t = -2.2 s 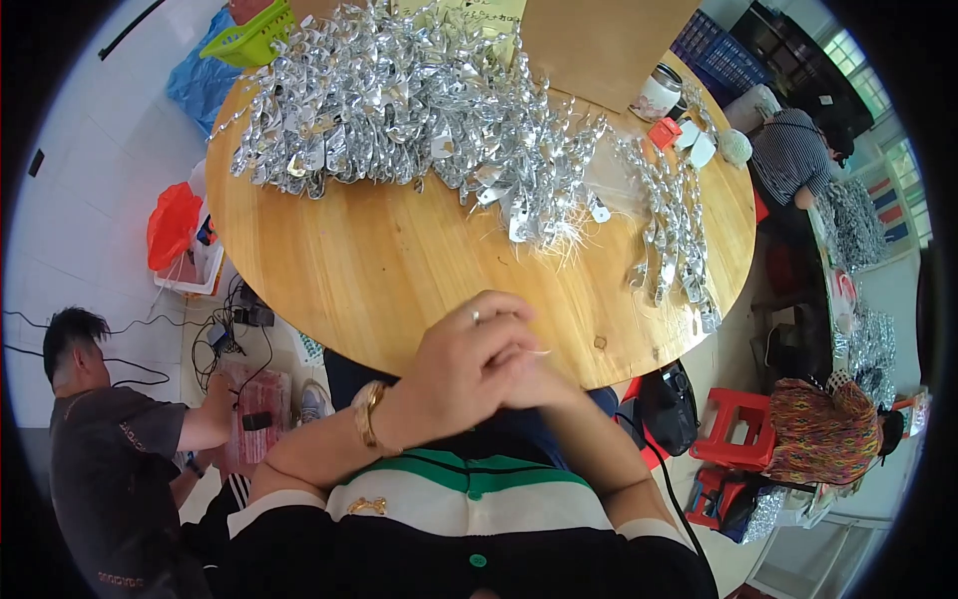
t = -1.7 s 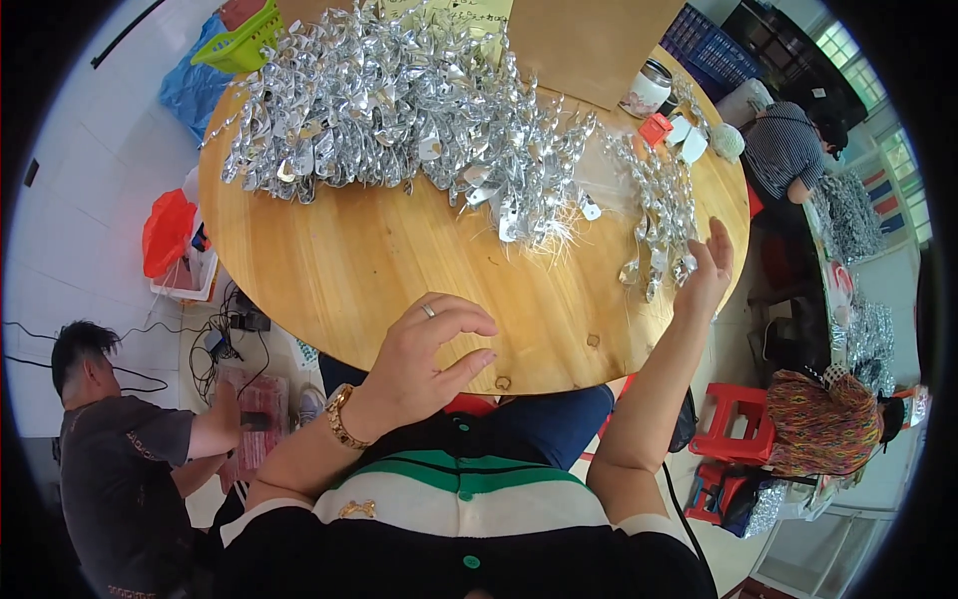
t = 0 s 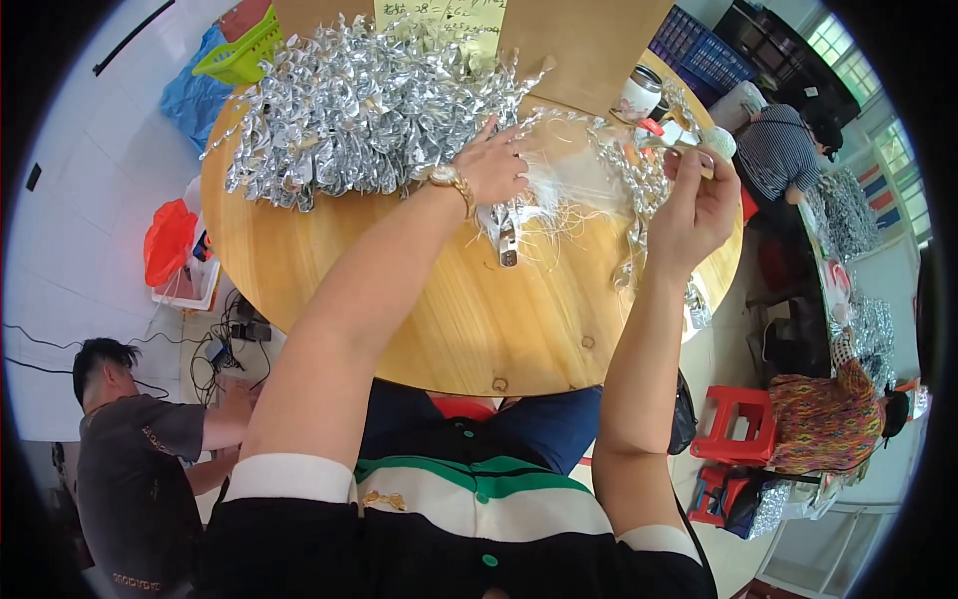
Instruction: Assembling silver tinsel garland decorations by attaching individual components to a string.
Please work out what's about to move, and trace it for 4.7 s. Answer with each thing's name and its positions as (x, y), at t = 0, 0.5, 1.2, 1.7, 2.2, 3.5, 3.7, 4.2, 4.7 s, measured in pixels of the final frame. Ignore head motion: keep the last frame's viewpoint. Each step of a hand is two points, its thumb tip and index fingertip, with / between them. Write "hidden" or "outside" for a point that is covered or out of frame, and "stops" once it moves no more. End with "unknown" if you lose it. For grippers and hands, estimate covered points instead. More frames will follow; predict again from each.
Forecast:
twisted silver spiral strip: (617, 132) (668, 189) (432, 324) (414, 342) (440, 314) (432, 305) (447, 306) (460, 305) (465, 304)
thin white string: hidden hidden hidden hidden hidden (484, 317) (500, 298) (482, 298) (490, 295)
left hand: (527, 182)/(520, 169) (525, 170)/(543, 168) (491, 262)/(505, 273) (461, 295)/(469, 303) (484, 300)/(492, 302) (468, 319)/(470, 318) (477, 321)/(480, 282) (482, 324)/(483, 279) (485, 329)/(485, 282)
right hand: (691, 154)/(697, 148) (769, 224)/(769, 218) (611, 197)/(614, 184) (606, 210)/(610, 209) (554, 282)/(562, 278) (493, 328)/(494, 324) (511, 320)/(511, 317) (499, 319)/(502, 318) (509, 313)/(510, 313)

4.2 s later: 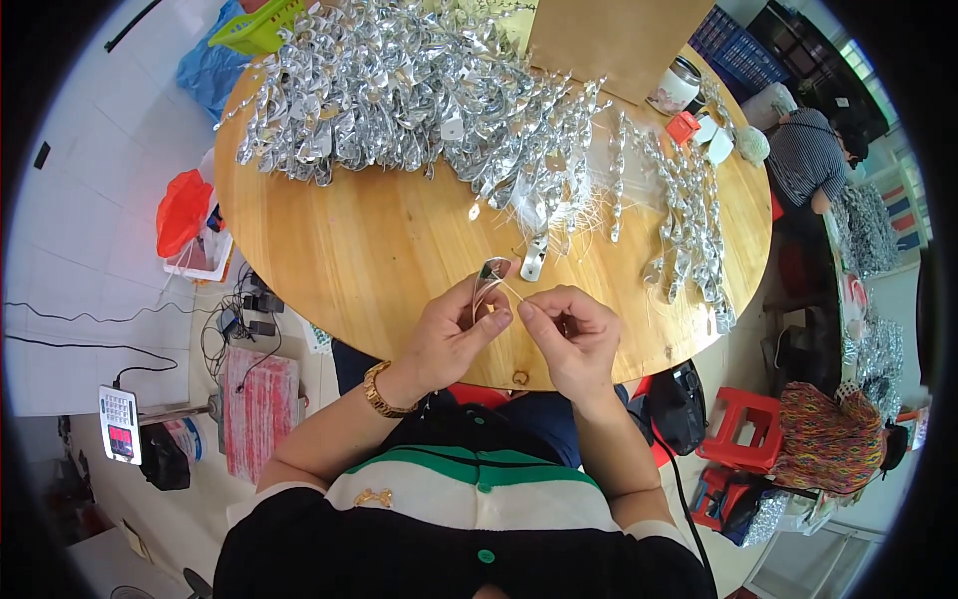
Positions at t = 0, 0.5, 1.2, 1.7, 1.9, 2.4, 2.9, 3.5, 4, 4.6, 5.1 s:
twisted silver spiral strip: (482, 292) (487, 292) (479, 349) (397, 338) hidden hidden hidden hidden hidden (418, 396) (417, 403)
thin white string: (506, 288) (515, 284) (512, 316) (531, 295) (511, 305) (537, 290) (591, 314) (525, 293) (535, 280) (502, 290) (504, 304)
left hand: (504, 315)/(507, 266) (507, 320)/(509, 269) (494, 311)/(512, 307) (382, 272)/(391, 269) (487, 298)/(497, 297) (468, 283)/(473, 287) (470, 276)/(475, 284) (508, 295)/(512, 248) (521, 275)/(524, 243) (488, 283)/(508, 271) (497, 307)/(505, 287)
right hand: (523, 310)/(526, 310) (534, 305)/(536, 305) (521, 325)/(525, 315) (588, 308)/(585, 298) (533, 306)/(529, 297) (589, 300)/(591, 282) (609, 320)/(613, 303) (536, 305)/(532, 283) (545, 293)/(550, 280) (512, 314)/(510, 308) (533, 280)/(524, 281)

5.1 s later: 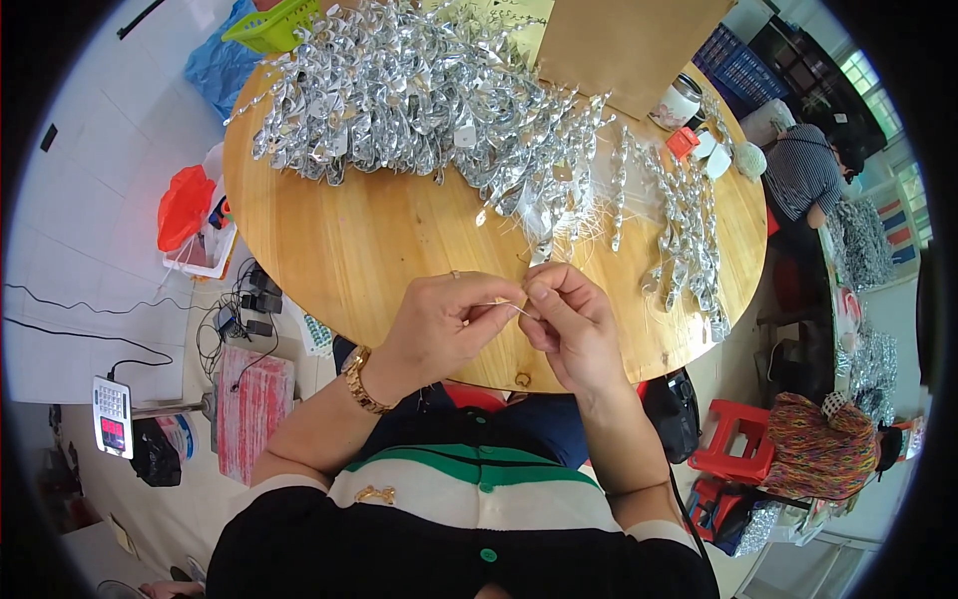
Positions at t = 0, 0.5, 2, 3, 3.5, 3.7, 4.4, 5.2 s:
twisted silver spiral strip: (424, 400) (427, 368) hidden hidden hidden hidden hidden hidden
twisted silver spiral strip: (621, 187) (621, 187) (613, 176) (393, 259) (459, 342) (461, 338) (487, 335) (489, 336)
left hand: (505, 309)/(513, 290) (503, 297)/(514, 295) (487, 311)/(492, 303) (405, 253)/(414, 217) (489, 308)/(501, 297) (488, 305)/(499, 291) (508, 319)/(513, 285) (509, 321)/(513, 287)
right hand: (540, 283)/(531, 284) (518, 312)/(510, 281) (635, 213)/(647, 207) (582, 250)/(582, 243) (595, 246)/(596, 241) (595, 268)/(598, 265) (534, 302)/(536, 301) (533, 305)/(536, 305)

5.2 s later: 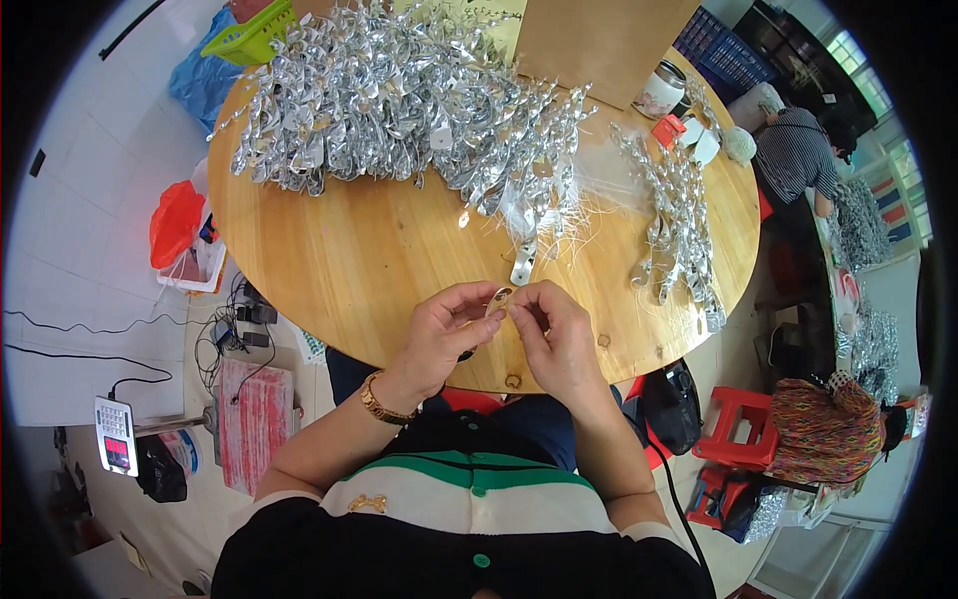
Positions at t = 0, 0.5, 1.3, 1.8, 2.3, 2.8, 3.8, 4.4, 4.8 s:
twisted silver spiral strip: (474, 338) (468, 336) (471, 339) (472, 338) (472, 348) (460, 350) (428, 362) (435, 361) (425, 357)
thin white string: (507, 302) (507, 297) (507, 299) (507, 297) (504, 302) (502, 307) (510, 299) (477, 323) (507, 303)
left hand: (494, 322)/(497, 288) (489, 316)/(492, 282) (493, 319)/(495, 285) (496, 321)/(498, 284) (486, 300)/(501, 293) (474, 302)/(480, 302) (448, 313)/(450, 315) (459, 312)/(460, 316) (447, 304)/(448, 306)
right hand: (518, 305)/(520, 305) (518, 301)/(522, 301) (521, 301)/(522, 301) (520, 300)/(522, 300) (516, 304)/(517, 303) (520, 312)/(519, 303) (561, 290)/(561, 288) (494, 338)/(484, 321) (553, 301)/(553, 294)

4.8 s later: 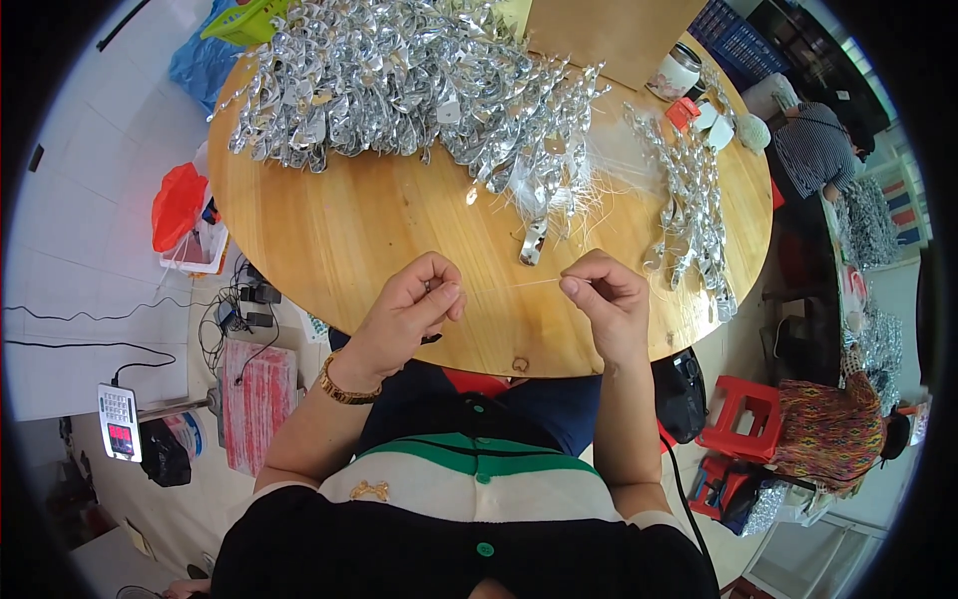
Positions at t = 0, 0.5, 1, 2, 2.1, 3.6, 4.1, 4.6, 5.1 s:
twisted silver spiral strip: (430, 340) (431, 344) (437, 348) (393, 389) (393, 389) (408, 367) (726, 187) hidden hidden
thin white string: (516, 285) (520, 275) (501, 294) (506, 281) (508, 284) (532, 270) (758, 280) hidden hidden
left hand: (453, 284)/(455, 287) (464, 274)/(468, 273) (495, 291)/(484, 267) (479, 292)/(495, 281) (484, 299)/(499, 286) (479, 302)/(476, 300) (482, 320)/(484, 289) (484, 339)/(492, 323) (477, 336)/(485, 318)
right hand: (564, 284)/(564, 276) (559, 287)/(559, 275) (509, 308)/(510, 296) (501, 299)/(495, 291) (512, 285)/(504, 277) (595, 244)/(598, 245) (762, 229)/(751, 216) (744, 216)/(783, 221) (598, 207)/(592, 216)

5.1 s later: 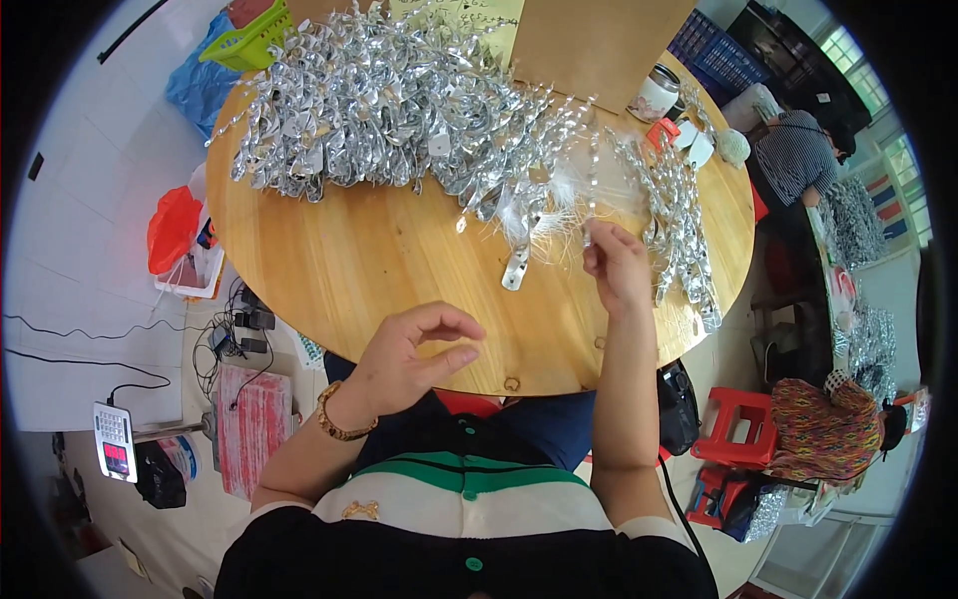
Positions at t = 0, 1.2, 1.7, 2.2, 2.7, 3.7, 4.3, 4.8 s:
twisted silver spiral strip: (593, 187) (442, 344) (460, 312) (464, 306) (465, 305) (449, 351) (455, 366) hidden
thin white string: hidden hidden (503, 295) (498, 302) (500, 301) (490, 310) (495, 314) (517, 301)
left hand: (470, 357)/(477, 339) (473, 299)/(489, 300) (485, 303)/(492, 286) (489, 310)/(495, 282) (486, 307)/(493, 295) (464, 300)/(474, 298) (470, 316)/(471, 321) (452, 310)/(452, 313)
right hand: (581, 231)/(576, 239) (566, 279)/(568, 281) (517, 298)/(522, 291) (511, 305)/(518, 300) (513, 302)/(519, 298) (509, 313)/(503, 296) (519, 311)/(514, 301) (574, 290)/(571, 278)

